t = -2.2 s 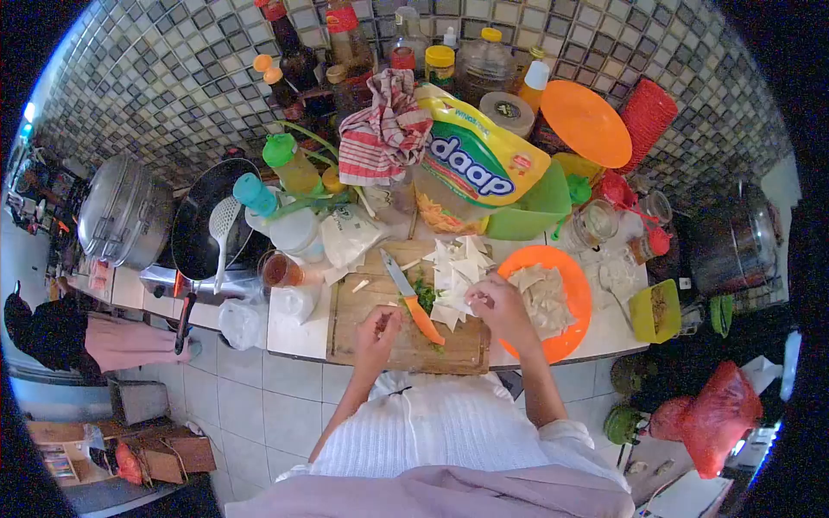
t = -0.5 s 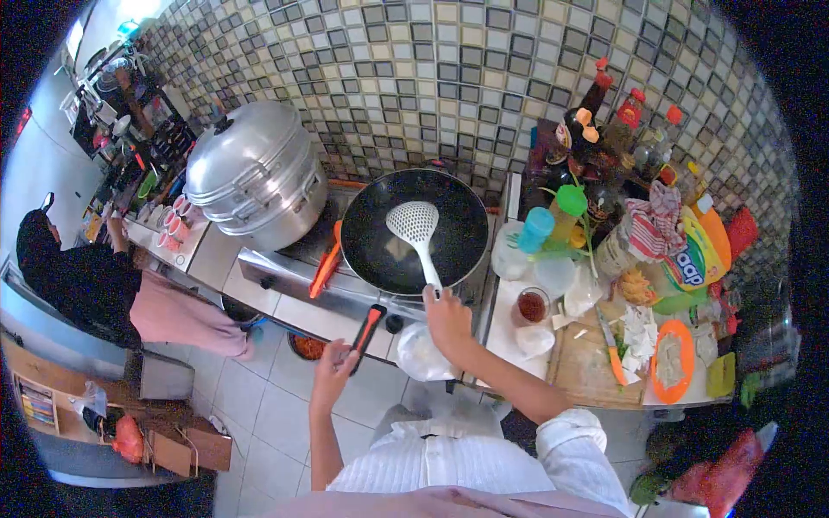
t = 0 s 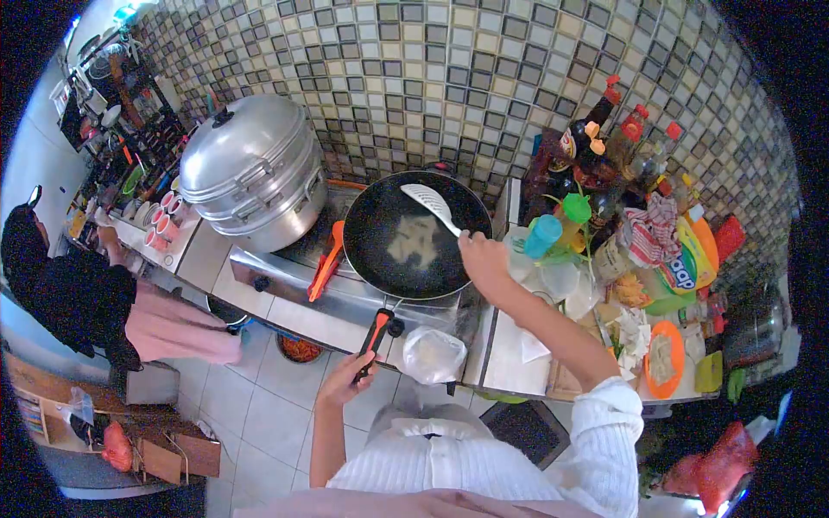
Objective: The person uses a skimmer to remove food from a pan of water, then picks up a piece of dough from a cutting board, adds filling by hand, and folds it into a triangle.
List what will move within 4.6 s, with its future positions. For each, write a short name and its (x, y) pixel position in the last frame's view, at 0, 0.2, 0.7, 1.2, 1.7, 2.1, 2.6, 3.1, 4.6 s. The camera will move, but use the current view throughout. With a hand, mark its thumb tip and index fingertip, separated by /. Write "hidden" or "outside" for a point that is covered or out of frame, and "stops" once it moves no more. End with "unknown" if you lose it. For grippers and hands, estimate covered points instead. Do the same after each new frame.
white slotted skimmer: (438, 211) (455, 216) (455, 242) (439, 235) (429, 236) (412, 233) (421, 222) (424, 229) (443, 237)
larger clump of boiled dumplings: (414, 234) (414, 234) (414, 234) (401, 223) (401, 221) (389, 218) (394, 199) (403, 206) (422, 211)
right hand: (469, 246)/(471, 237) (492, 253)/(493, 245) (494, 270)/(493, 267) (480, 258)/(480, 259) (464, 265)/(464, 268) (447, 266)/(448, 271) (457, 275)/(455, 281) (464, 291)/(462, 297) (474, 310)/(469, 318)

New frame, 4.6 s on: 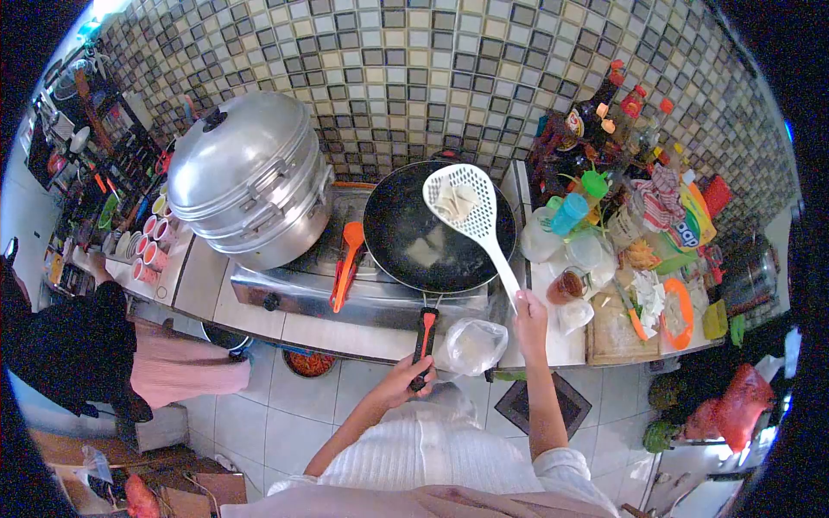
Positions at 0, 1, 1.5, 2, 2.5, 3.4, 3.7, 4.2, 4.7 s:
white slotted skimmer: (477, 225) (468, 236) (463, 239) (458, 237) (465, 230) (466, 226) (473, 224) (470, 226) (463, 230)
larger clump of boiled dumplings: (456, 201) (444, 213) (449, 212) (436, 214) (443, 204) stops
right hand: (523, 293)/(516, 302) (515, 297)/(511, 305) (513, 301)/(508, 305) (512, 298)/(508, 303) (511, 298)/(503, 305) (512, 290)/(504, 303) (514, 291)/(505, 306) (508, 297)/(501, 301) (504, 297)/(497, 305)

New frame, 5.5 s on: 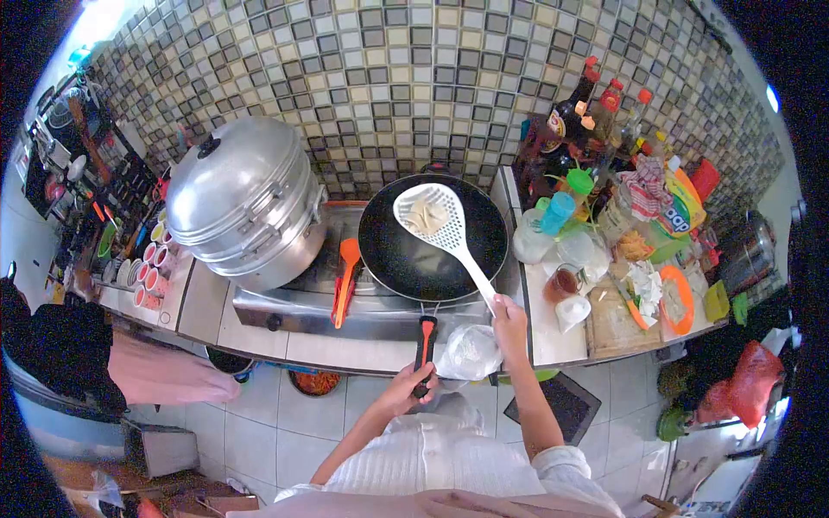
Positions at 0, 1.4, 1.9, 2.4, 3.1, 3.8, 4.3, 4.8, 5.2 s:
white slotted skimmer: (449, 240) (453, 237) (465, 240) (476, 238) (702, 302) (690, 320) (692, 324) stops
larger clump of boiled dumplings: (427, 216) (433, 211) (452, 210) (444, 212) (702, 284) (686, 311) stops
left hand: (430, 363)/(434, 373) (428, 364)/(434, 371) (406, 362)/(422, 365) (428, 361)/(436, 367) stops
right hand: (495, 300)/(491, 305) (502, 292)/(497, 306) (507, 301)/(501, 306) (523, 303)/(513, 313) (694, 362)/(684, 365) (684, 346)/(680, 356) (684, 352)/(681, 364) stops

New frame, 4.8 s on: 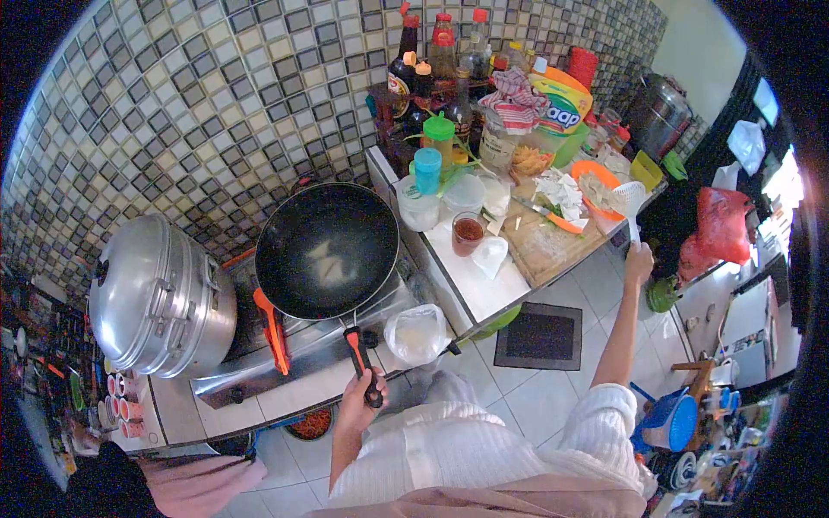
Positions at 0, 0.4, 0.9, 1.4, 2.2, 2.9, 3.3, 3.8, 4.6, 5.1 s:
white slotted skimmer: (631, 208) (630, 205) (625, 157) (362, 239) (346, 260) (326, 250) (318, 248) (310, 260) (335, 241) (339, 252)
smaller clump of boiled dumplings: (325, 263) (325, 263) (325, 263) (325, 263) (325, 263) (309, 253) (297, 246) (285, 255) (314, 232) (318, 239)
right hand: (635, 239)/(639, 249) (632, 240)/(637, 246) (648, 234)/(640, 241) (422, 255)/(425, 255) (400, 241)/(412, 240) (375, 241)/(386, 240) (370, 257)/(377, 261) (364, 274)/(372, 281) (411, 273)/(416, 283) (414, 280)/(418, 286)

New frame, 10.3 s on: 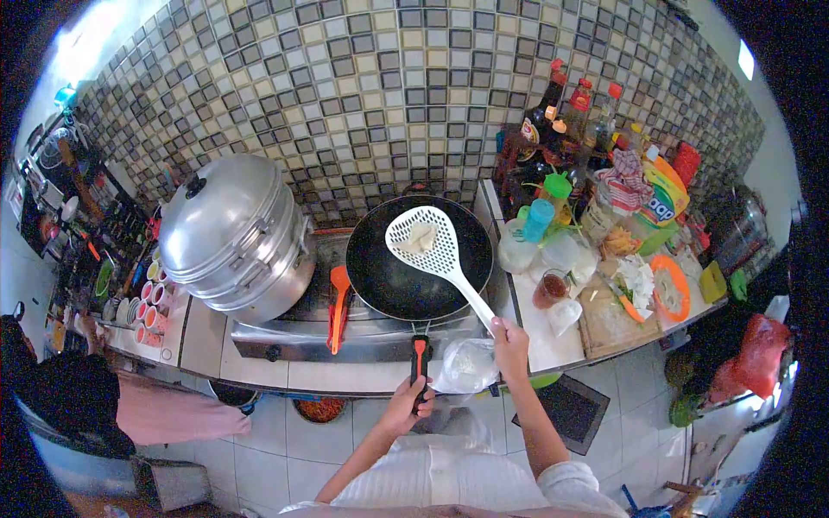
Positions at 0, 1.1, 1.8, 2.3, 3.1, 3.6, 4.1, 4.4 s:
white slotted skimmer: (443, 260) (615, 196) (696, 296) (704, 300) (693, 222) (446, 248) (441, 231) (398, 249)
smaller clump of boiled dumplings: (420, 238) (572, 145) (692, 284) (690, 291) hidden hidden hidden hidden
left hand: (422, 378)/(429, 381) (426, 384)/(427, 385) (484, 354)/(480, 344) (489, 387)/(486, 378) (464, 378)/(461, 384) (377, 389)/(378, 392) (431, 345)/(446, 338) (395, 336)/(408, 336)
right hand: (499, 319)/(498, 330) (664, 295)/(650, 295) (695, 339)/(692, 345) (704, 338)/(703, 345) (713, 322)/(708, 315) (506, 334)/(503, 319) (453, 346)/(463, 325) (411, 390)/(414, 354)

